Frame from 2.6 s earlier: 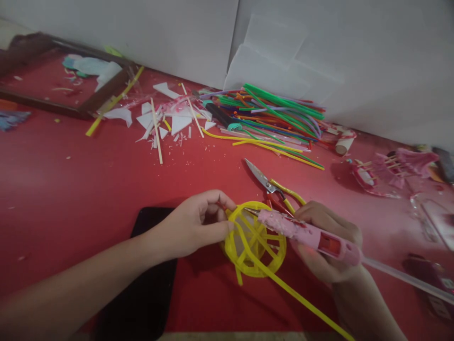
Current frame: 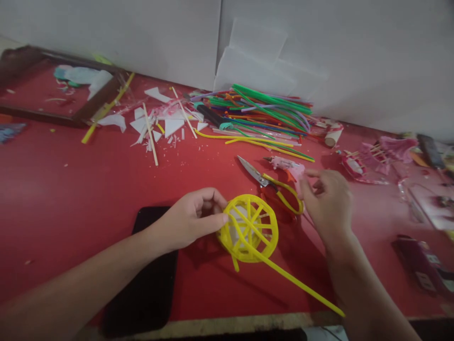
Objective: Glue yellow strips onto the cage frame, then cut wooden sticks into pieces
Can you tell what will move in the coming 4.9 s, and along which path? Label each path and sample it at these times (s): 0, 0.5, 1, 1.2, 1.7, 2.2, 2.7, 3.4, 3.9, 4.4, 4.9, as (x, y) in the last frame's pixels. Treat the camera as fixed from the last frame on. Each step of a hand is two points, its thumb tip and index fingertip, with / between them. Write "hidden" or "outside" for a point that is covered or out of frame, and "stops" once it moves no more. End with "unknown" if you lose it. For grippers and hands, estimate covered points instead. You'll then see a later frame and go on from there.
yellow pipe-cleaner cage frame: (248, 229) (246, 231) (247, 236) (249, 241) (251, 243) (252, 239) (252, 236) (251, 243) (252, 243) stops
left hand: (230, 221)/(225, 215) (233, 223)/(228, 217) (233, 230)/(226, 222) (234, 232)/(226, 223) (229, 238)/(222, 226) (237, 238)/(225, 227) (240, 230)/(233, 239) (244, 239)/(233, 221) (245, 250)/(232, 233) (239, 232)/(232, 236) (235, 235)/(231, 238)
right hand: (302, 181)/(302, 181) (248, 254)/(243, 246) (264, 223)/(253, 229) (256, 217)/(254, 224) (249, 204)/(258, 210) (257, 205)/(258, 212) (255, 213)/(254, 222) (251, 220)/(250, 229) (249, 227)/(252, 231) (251, 225)/(258, 224) (255, 222)/(251, 225)

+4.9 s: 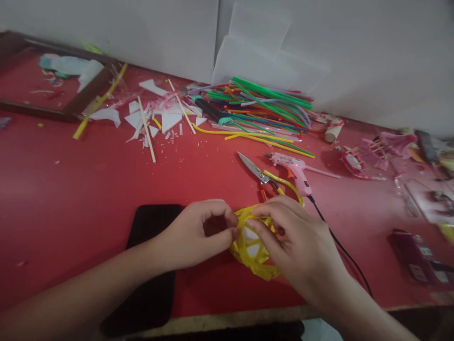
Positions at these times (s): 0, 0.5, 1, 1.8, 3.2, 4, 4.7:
yellow pipe-cleaner cage frame: (255, 242) (256, 242) (252, 238) (239, 238) (240, 241) (255, 229) (253, 238)
left hand: (237, 232)/(233, 235) (234, 238)/(236, 235) (232, 213)/(243, 212) (226, 210)/(221, 216) (229, 214)/(225, 213) (239, 213)/(237, 223) (234, 226)/(231, 233)
right hand: (257, 219)/(253, 222) (258, 218)/(253, 223) (256, 208)/(256, 210) (253, 210)/(253, 208) (250, 208)/(243, 208) (247, 203)/(248, 200) (248, 214)/(244, 218)

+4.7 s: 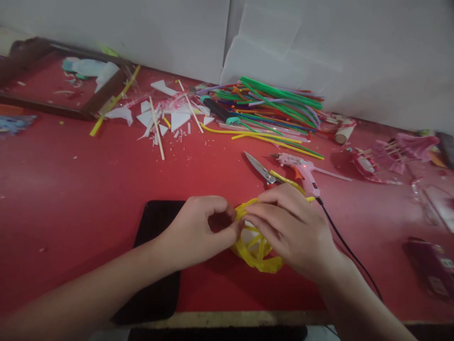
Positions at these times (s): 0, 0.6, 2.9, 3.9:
pink hot glue gun: (301, 170) (301, 170) (312, 224) (312, 221)
right hand: (254, 213)/(249, 217) (256, 221)/(254, 223) (307, 231)/(305, 236) (305, 228)/(310, 234)

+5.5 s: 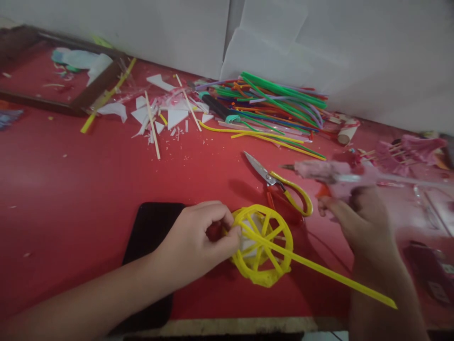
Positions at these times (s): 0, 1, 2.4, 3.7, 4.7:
yellow pipe-cleaner cage frame: (261, 244) (259, 245) (260, 247) (261, 254) (259, 246)
pink hot glue gun: (337, 176) (296, 173) stops
left hand: (233, 229)/(226, 240) (235, 228)/(229, 240) (231, 232)/(228, 241) (235, 244)/(222, 255) (239, 237)/(231, 234)
right hand: (323, 196)/(328, 193) (266, 264)/(260, 245) (254, 216)/(273, 222) (255, 219)/(261, 226) (253, 216)/(250, 219)

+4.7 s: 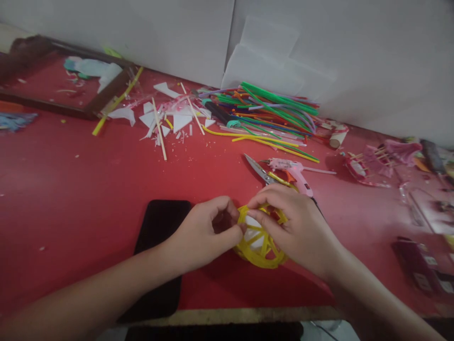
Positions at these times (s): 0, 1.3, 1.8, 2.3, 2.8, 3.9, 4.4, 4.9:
pink hot glue gun: (292, 171) (292, 171) (292, 171) (292, 171) (292, 171) (299, 167) (351, 156) (324, 204)
left hand: (242, 230)/(235, 227) (238, 197)/(239, 207) (245, 229)/(243, 221) (249, 225)/(243, 219) (247, 226)/(247, 220) (248, 227)/(244, 220) (247, 226)/(243, 217) (247, 228)/(240, 217)
right hand: (255, 210)/(251, 213) (254, 212)/(251, 212) (251, 216)/(246, 215) (257, 221)/(253, 224) (259, 234)/(250, 238) (305, 176)/(301, 181) (327, 174)/(338, 182) (314, 215)/(299, 208)

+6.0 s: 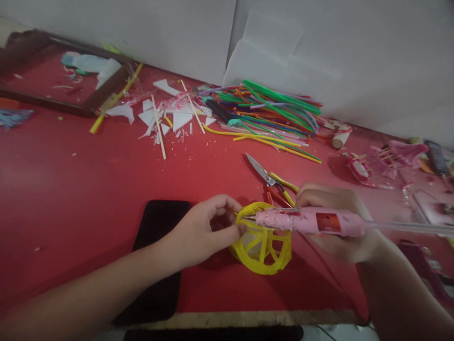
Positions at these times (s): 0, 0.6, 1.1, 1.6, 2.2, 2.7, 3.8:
pink hot glue gun: (312, 221) (319, 213) (327, 211) (334, 209) (360, 204) (301, 162) (289, 165)
right hand: (307, 224)/(305, 224) (310, 220)/(317, 220) (315, 216)/(327, 220) (326, 218)/(342, 223) (347, 213)/(352, 220) (302, 168)/(305, 181) (264, 210)/(262, 215)

